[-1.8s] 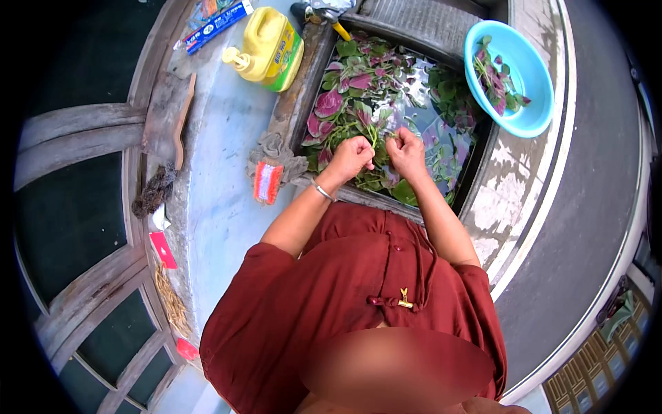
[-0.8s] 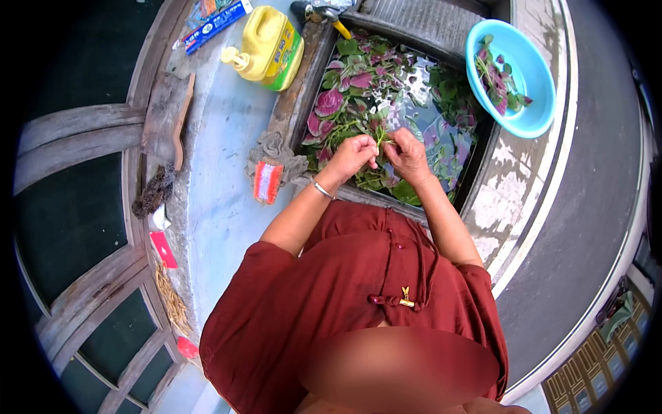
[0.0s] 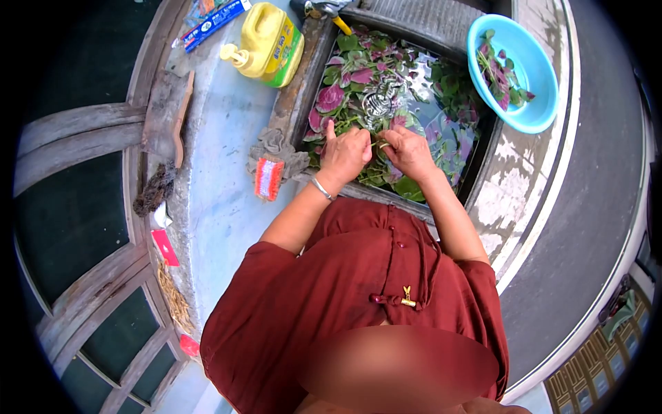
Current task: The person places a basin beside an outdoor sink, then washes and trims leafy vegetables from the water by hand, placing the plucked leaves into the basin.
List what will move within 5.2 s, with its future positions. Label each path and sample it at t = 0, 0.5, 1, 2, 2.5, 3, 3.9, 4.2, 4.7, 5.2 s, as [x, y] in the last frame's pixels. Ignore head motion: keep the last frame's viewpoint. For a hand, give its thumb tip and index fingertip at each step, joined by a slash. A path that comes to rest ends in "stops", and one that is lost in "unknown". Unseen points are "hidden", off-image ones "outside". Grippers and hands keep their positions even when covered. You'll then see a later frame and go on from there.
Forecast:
leafy amaranth sprig: [381, 143] [393, 139] [396, 138] [493, 67] [502, 72] [502, 72] [502, 72] [502, 72] [502, 72] hidden
leafy amaranth sprig: hidden hidden hidden hidden hidden [402, 148] [409, 131] [400, 156] [384, 131] [384, 138]
left hand: [365, 146]/[364, 144] [371, 143]/[368, 142] [371, 143]/[369, 141] [371, 160]/[371, 155] [375, 182]/[377, 178] [370, 172]/[373, 164] [369, 123]/[368, 122] [363, 131]/[364, 130] [376, 136]/[375, 134] [378, 138]/[378, 135]
right hand: [385, 145]/[387, 136] [405, 131]/[403, 135] [402, 134]/[402, 130] [505, 64]/[507, 62] [419, 101]/[414, 93] [401, 145]/[405, 142] [423, 138]/[428, 116] [411, 154]/[416, 139] [392, 132]/[386, 115] [387, 138]/[389, 135]

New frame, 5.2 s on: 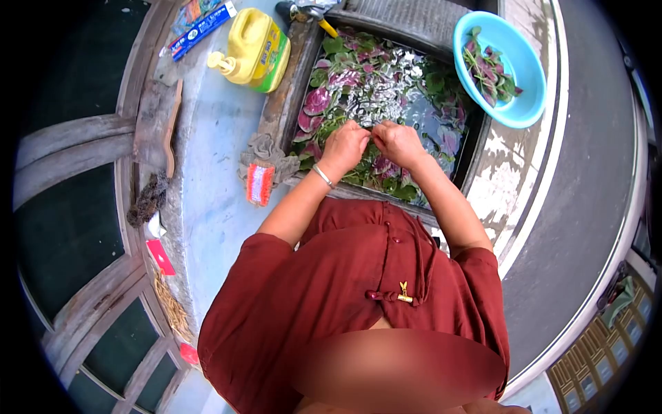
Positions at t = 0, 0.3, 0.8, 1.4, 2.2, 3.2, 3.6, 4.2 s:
leafy amaranth sprig: [372, 140] [379, 134] [373, 134] [375, 140] [381, 137] [387, 139] [386, 150] [400, 157]
left hand: [367, 139]/[367, 137] [363, 140]/[363, 136] [365, 133]/[365, 130] [365, 138]/[362, 135] [373, 139]/[371, 135] [373, 139]/[374, 139] [374, 158]/[379, 157] [395, 169]/[398, 167]
right hand: [376, 139]/[378, 136] [393, 116]/[397, 118] [376, 141]/[376, 132] [387, 135]/[392, 132] [390, 132]/[394, 133] [400, 128]/[401, 132] [395, 150]/[392, 139] [406, 159]/[401, 150]

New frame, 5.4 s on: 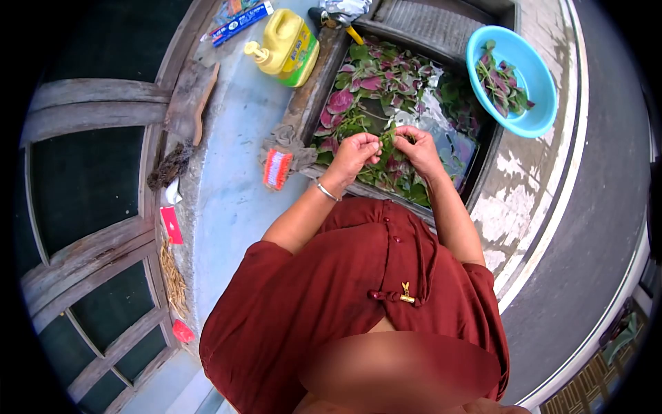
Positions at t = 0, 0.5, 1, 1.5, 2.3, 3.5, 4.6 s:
leafy amaranth sprig: [388, 141] [386, 139] [452, 99] [499, 82] stops
branching green amaranth stem: hidden hidden [417, 136] [417, 136] [403, 133] [389, 142] [377, 144]
left hand: [377, 145]/[380, 144] [376, 143]/[378, 141] [369, 150]/[371, 149] [374, 175]/[374, 171] [379, 160]/[383, 147] [383, 154]/[382, 149] [372, 152]/[373, 150]
right hand: [394, 138]/[391, 133] [389, 137]/[390, 138] [449, 93]/[451, 92] [459, 80]/[458, 78] [413, 143]/[414, 140] [395, 147]/[399, 143] [386, 143]/[392, 143]

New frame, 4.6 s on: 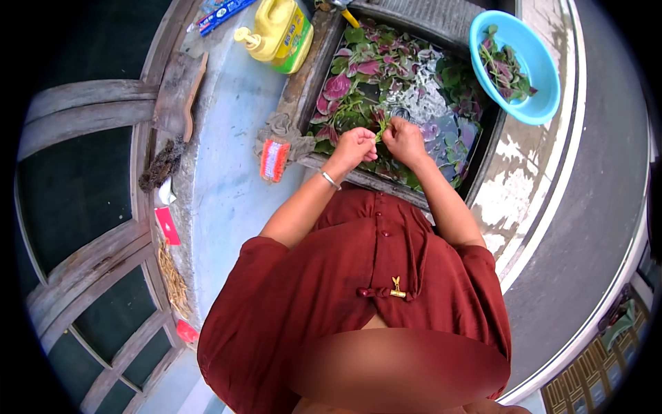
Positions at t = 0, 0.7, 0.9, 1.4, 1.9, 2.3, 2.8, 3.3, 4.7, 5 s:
branching green amaranth stem: [381, 132] [380, 123] [381, 120] [377, 116] [377, 116] [377, 119] [377, 120] stops
left hand: [374, 140]/[374, 137] [371, 132]/[372, 131] [373, 131]/[373, 130] [364, 127]/[370, 124] [362, 135]/[371, 123] [364, 132]/[370, 126] [364, 134]/[372, 131] [368, 138]/[375, 137] [372, 138]/[374, 135] [368, 139]/[369, 135]
right hand: [388, 130]/[394, 129] [383, 138]/[386, 134] [381, 137]/[385, 135] [383, 134]/[380, 128] [379, 137]/[377, 129] [377, 136]/[380, 134] [397, 120]/[395, 121] [384, 134]/[388, 131] [408, 116]/[411, 121] [404, 121]/[402, 115]

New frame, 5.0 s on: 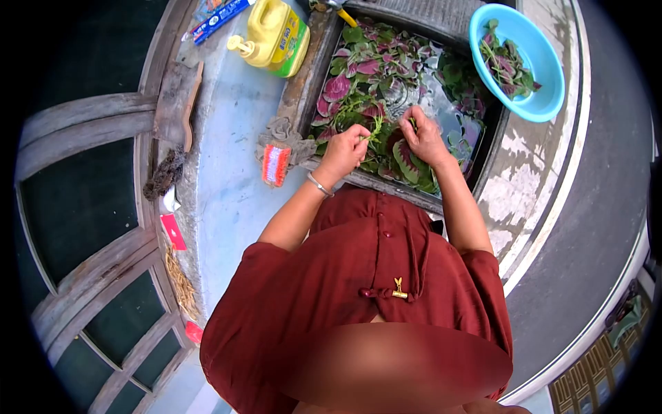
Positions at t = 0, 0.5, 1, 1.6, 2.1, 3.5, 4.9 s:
branching green amaranth stem: [376, 129] [379, 128] [380, 128] [386, 128] [376, 131] [370, 121] [392, 155]
bunch of purple-green amaranth leaves: [407, 155] [406, 152] [407, 151] [406, 143] [404, 148] [404, 141] [490, 51]
left hand: [368, 142]/[369, 137] [367, 140]/[368, 133] [370, 138]/[370, 132] [373, 138]/[374, 133] [365, 136]/[364, 133] [364, 135]/[367, 134] [379, 156]/[384, 156]
right hand: [403, 123]/[402, 116] [391, 129]/[391, 123] [393, 126]/[394, 121] [408, 109]/[412, 112] [391, 128]/[392, 121] [400, 109]/[402, 111] [511, 37]/[513, 36]

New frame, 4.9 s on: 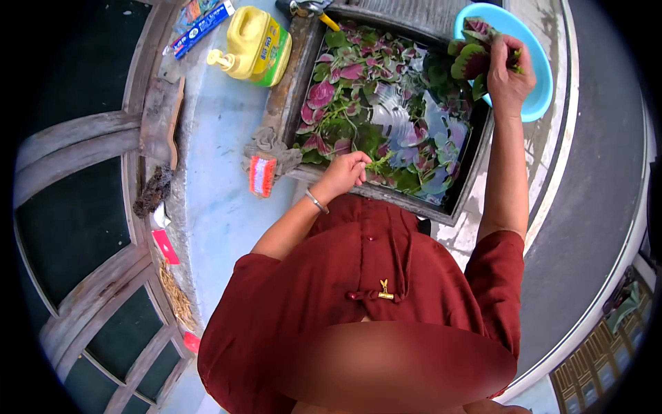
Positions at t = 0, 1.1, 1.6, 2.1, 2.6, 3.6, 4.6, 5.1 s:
bunch of purple-green amaranth leaves: [476, 56] [502, 64] stops
leafy amaranth sprig: hidden [399, 129] [387, 143] [369, 146] [367, 146] [361, 148] [371, 144] [368, 140]
left hand: [365, 164]/[370, 164] [365, 168]/[373, 151] [369, 141]/[366, 122] [359, 141]/[360, 137] [356, 140]/[358, 136] [357, 139]/[359, 139] [346, 137]/[348, 136] [352, 140]/[353, 136]
right hand: [498, 40]/[500, 40] [405, 123]/[401, 121] [400, 139]/[400, 147] [380, 144]/[382, 140] [376, 141]/[379, 139] [367, 148]/[369, 143] [382, 135]/[383, 138] [376, 143]/[374, 140]

